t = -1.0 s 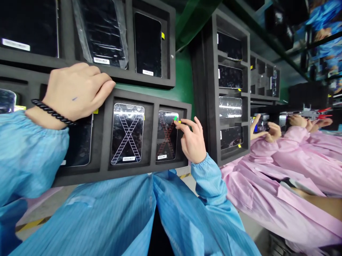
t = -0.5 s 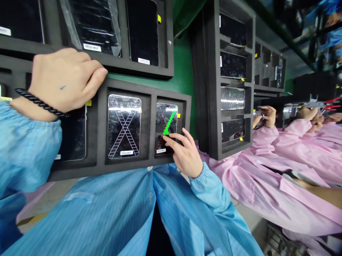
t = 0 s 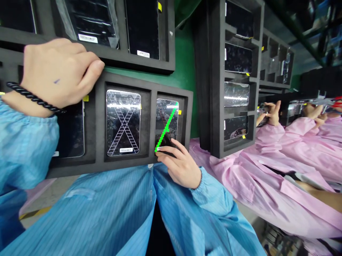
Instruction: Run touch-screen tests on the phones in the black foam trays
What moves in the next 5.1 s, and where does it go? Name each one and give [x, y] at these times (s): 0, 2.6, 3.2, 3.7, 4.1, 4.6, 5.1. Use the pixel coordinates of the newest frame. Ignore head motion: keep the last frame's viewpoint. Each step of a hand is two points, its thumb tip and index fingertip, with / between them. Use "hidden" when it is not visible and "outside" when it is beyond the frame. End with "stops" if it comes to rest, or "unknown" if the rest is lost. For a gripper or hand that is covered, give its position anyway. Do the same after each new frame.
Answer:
left hand: [102, 61]/[104, 65] [100, 63]/[99, 66] [106, 61]/[109, 75] [106, 60]/[110, 74] [107, 61]/[105, 72] [107, 61]/[106, 72] [106, 60]/[108, 71]
right hand: [170, 160]/[157, 160] [188, 148]/[173, 139] [154, 113]/[136, 98] [151, 123]/[131, 112] [145, 138]/[126, 134] [132, 160]/[117, 158] [131, 156]/[110, 157]

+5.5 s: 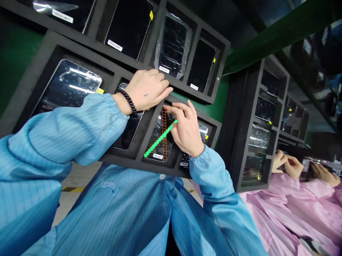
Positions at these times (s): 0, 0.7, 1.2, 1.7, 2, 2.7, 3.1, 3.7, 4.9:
left hand: [172, 88]/[164, 91] [174, 88]/[164, 92] [172, 88]/[161, 90] [172, 86]/[160, 87] [171, 88]/[158, 88] [170, 126]/[174, 110] [161, 144]/[173, 131] [145, 166]/[160, 141] [132, 188]/[144, 162]
right hand: [176, 126]/[164, 110] [176, 143]/[160, 127] [177, 164]/[163, 154] [173, 178]/[163, 171] [195, 172]/[187, 164] [205, 168]/[212, 154] [200, 157]/[204, 143] [200, 178]/[206, 164] [174, 187]/[172, 171]

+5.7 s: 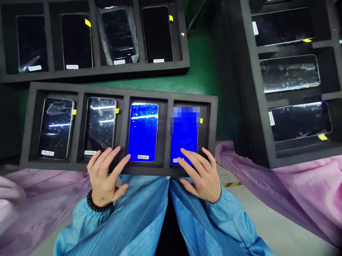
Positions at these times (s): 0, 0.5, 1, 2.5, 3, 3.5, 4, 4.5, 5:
smartphone with clear film and yellow tab: [184, 136] [184, 136] [184, 136] [194, 205] [194, 201] [189, 195] [188, 187] [193, 178] [198, 183]
left hand: [129, 185]/[129, 156] [129, 185]/[132, 156] [116, 168]/[124, 137] [201, 189]/[202, 157] [196, 182]/[195, 148] [190, 180]/[191, 147] [188, 168]/[197, 148] [189, 160]/[193, 130] [191, 164]/[195, 133]
right hand: [182, 178]/[176, 159] [182, 178]/[175, 160] [201, 161]/[193, 147] outside/[221, 246] outside/[219, 237] outside/[201, 240] [205, 173]/[201, 182] [235, 136]/[199, 130] [241, 151]/[203, 140]

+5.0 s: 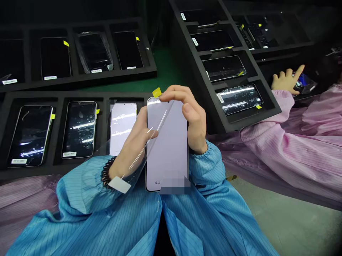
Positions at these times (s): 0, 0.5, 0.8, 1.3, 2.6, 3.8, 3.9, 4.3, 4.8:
smartphone with clear film and yellow tab: [167, 145] [158, 133] [169, 127] [161, 104] stops
smartphone with clear film and white label: [123, 128] [123, 128] [123, 128] [123, 128] [145, 145] [156, 145] [155, 144] [156, 143] [146, 134]
left hand: [159, 130]/[161, 110] [152, 120]/[153, 107] [172, 120]/[166, 112] [118, 99]/[118, 99] [136, 133]/[141, 125] [149, 123]/[159, 117] [148, 122]/[158, 117] [145, 124]/[156, 117] unknown
right hand: [182, 103]/[159, 103] [202, 116]/[198, 103] [193, 152]/[192, 143] [182, 124]/[178, 116] [152, 155]/[165, 157] [165, 87]/[147, 95] [165, 86]/[147, 94] [162, 81]/[145, 92] [124, 161]/[110, 103]

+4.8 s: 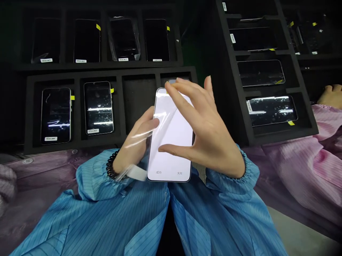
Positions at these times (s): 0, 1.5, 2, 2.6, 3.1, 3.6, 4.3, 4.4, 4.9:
smartphone with clear film and white label: [171, 135] [170, 137] [172, 140] [130, 106] [139, 97] stops
right hand: [150, 159]/[147, 100] [157, 152]/[150, 92] [155, 134]/[151, 92] [219, 145]/[213, 106] [185, 134]/[181, 121] [181, 135]/[177, 123] stops

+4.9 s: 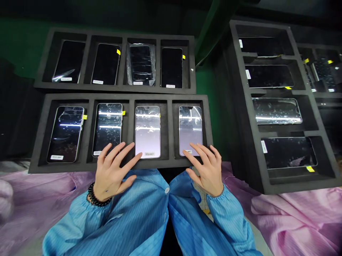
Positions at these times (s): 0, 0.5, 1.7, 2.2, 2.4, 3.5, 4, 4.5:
left hand: [137, 175]/[142, 153] [135, 176]/[138, 152] [146, 134]/[155, 114] [148, 134]/[156, 129] [149, 135]/[156, 131] [53, 125]/[44, 116] [105, 135]/[70, 118] [104, 132]/[76, 114]
right hand: [186, 166]/[183, 150] [187, 166]/[189, 147] [210, 136]/[204, 125] [208, 137]/[199, 130] [207, 137]/[199, 130] [188, 152]/[186, 138] [145, 135]/[140, 131] [149, 137]/[135, 131]

